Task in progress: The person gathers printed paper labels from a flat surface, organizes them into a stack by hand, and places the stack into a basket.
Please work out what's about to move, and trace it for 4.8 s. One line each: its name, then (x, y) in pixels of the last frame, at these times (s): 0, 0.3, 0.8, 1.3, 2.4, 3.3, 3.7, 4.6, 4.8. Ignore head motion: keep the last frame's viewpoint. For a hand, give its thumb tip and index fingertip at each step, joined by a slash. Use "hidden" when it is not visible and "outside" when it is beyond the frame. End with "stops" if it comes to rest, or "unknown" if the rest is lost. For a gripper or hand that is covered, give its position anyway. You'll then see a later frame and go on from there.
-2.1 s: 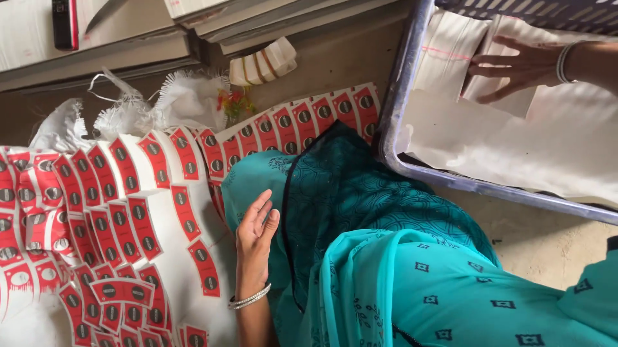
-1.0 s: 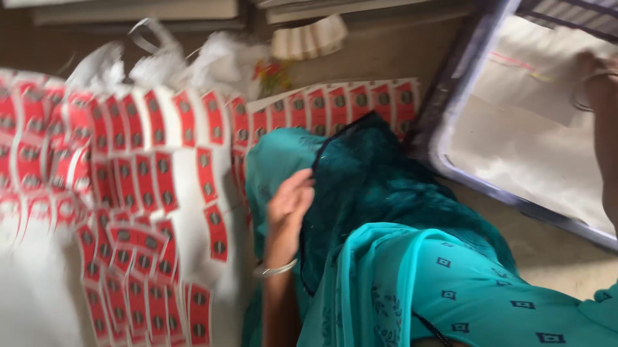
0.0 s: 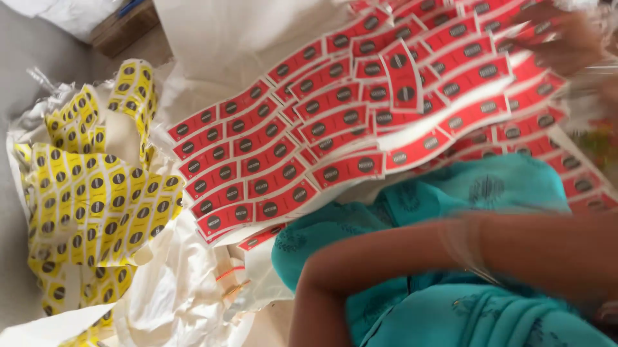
bunch of loose red labels: (403, 77) (399, 80) (441, 21) (461, 136) (491, 81) (451, 121) (412, 135) (410, 168) (407, 159)
left hand: outside (380, 131)/(380, 114) (375, 54)/(362, 44) (403, 58)/(391, 36) (428, 92)/(419, 98) (415, 112)/(421, 113) (411, 129)/(409, 119) (342, 94)/(326, 91) (337, 104)/(329, 105)
right hand: (481, 49)/(508, 32) (393, 99)/(421, 64) (448, 15)/(456, 7) (484, 131)/(485, 124) (494, 71)/(496, 68) (453, 102)/(465, 85) (455, 127)/(424, 120) (418, 160)/(414, 158) (411, 150)/(412, 146)

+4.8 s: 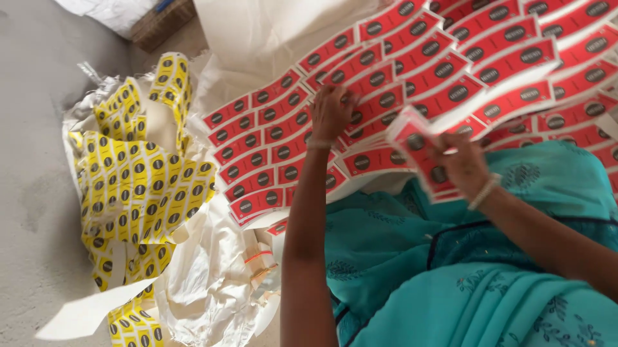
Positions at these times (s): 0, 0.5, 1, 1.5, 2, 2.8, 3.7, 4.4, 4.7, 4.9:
bunch of loose red labels: (425, 157) (356, 75) (356, 86) (395, 115) (380, 145) (311, 186) (409, 165) (313, 135) (321, 127) (328, 119)
left hand: (356, 98)/(348, 99) (353, 162)/(353, 158) (345, 140)/(331, 131) (368, 139)/(350, 135) (376, 136)/(380, 136) (326, 175)/(314, 161) (421, 182)/(435, 179) (312, 145)/(295, 140) (359, 105)/(338, 74) (459, 66)/(473, 45)
right hand: (430, 149)/(432, 145) (360, 72)/(350, 62) (372, 98)/(366, 64) (405, 115)/(408, 108) (389, 136)/(395, 132) (397, 149)/(413, 133) (453, 140)/(459, 111) (518, 74)/(527, 79) (511, 73)/(520, 69) (513, 62)/(514, 66)

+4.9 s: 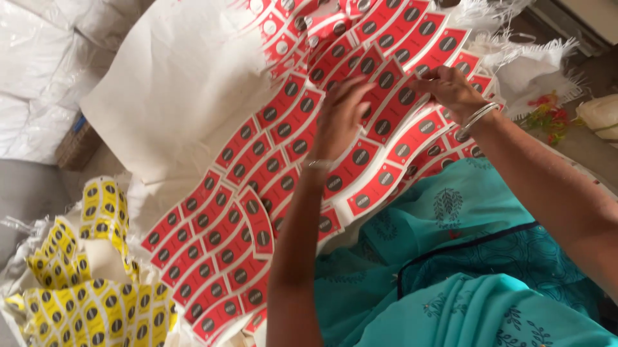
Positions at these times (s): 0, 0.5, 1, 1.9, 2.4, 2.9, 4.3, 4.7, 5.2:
stack of curved red labels: (394, 111) (397, 104) (395, 99) (516, 99) (558, 114) (558, 114) (558, 114) hidden hidden
thick stack of curved red labels: (380, 92) (380, 92) (380, 92) (380, 92) (380, 92) (371, 96) (597, 137) (545, 128) (545, 128)
left hand: (364, 108)/(368, 88) (380, 92)/(405, 63) (376, 99)/(394, 64) (377, 135)/(379, 79) (356, 106)/(348, 69) (352, 74)/(345, 53) (361, 53)/(353, 56) (351, 56)/(342, 58) (340, 82)/(334, 78)
right hand: (411, 84)/(414, 85) (404, 100)/(420, 84) (390, 106)/(397, 85) (495, 124)/(504, 116) (518, 129)/(544, 124) (381, 85)/(394, 76) (605, 151)/(608, 152) (553, 135)/(590, 127) (357, 65)/(357, 54)

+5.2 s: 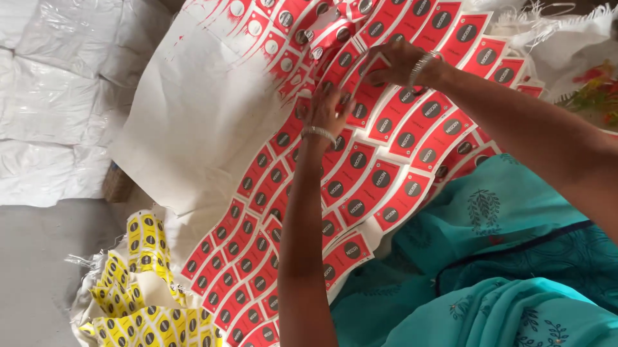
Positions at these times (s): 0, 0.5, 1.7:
stack of curved red labels: (368, 94) (566, 100) (574, 182)
left hand: (351, 99)/(345, 94) (307, 117)/(311, 111) (597, 172)/(587, 171)
right hand: (367, 80)/(366, 69) (595, 98)/(599, 100) (575, 165)/(573, 152)

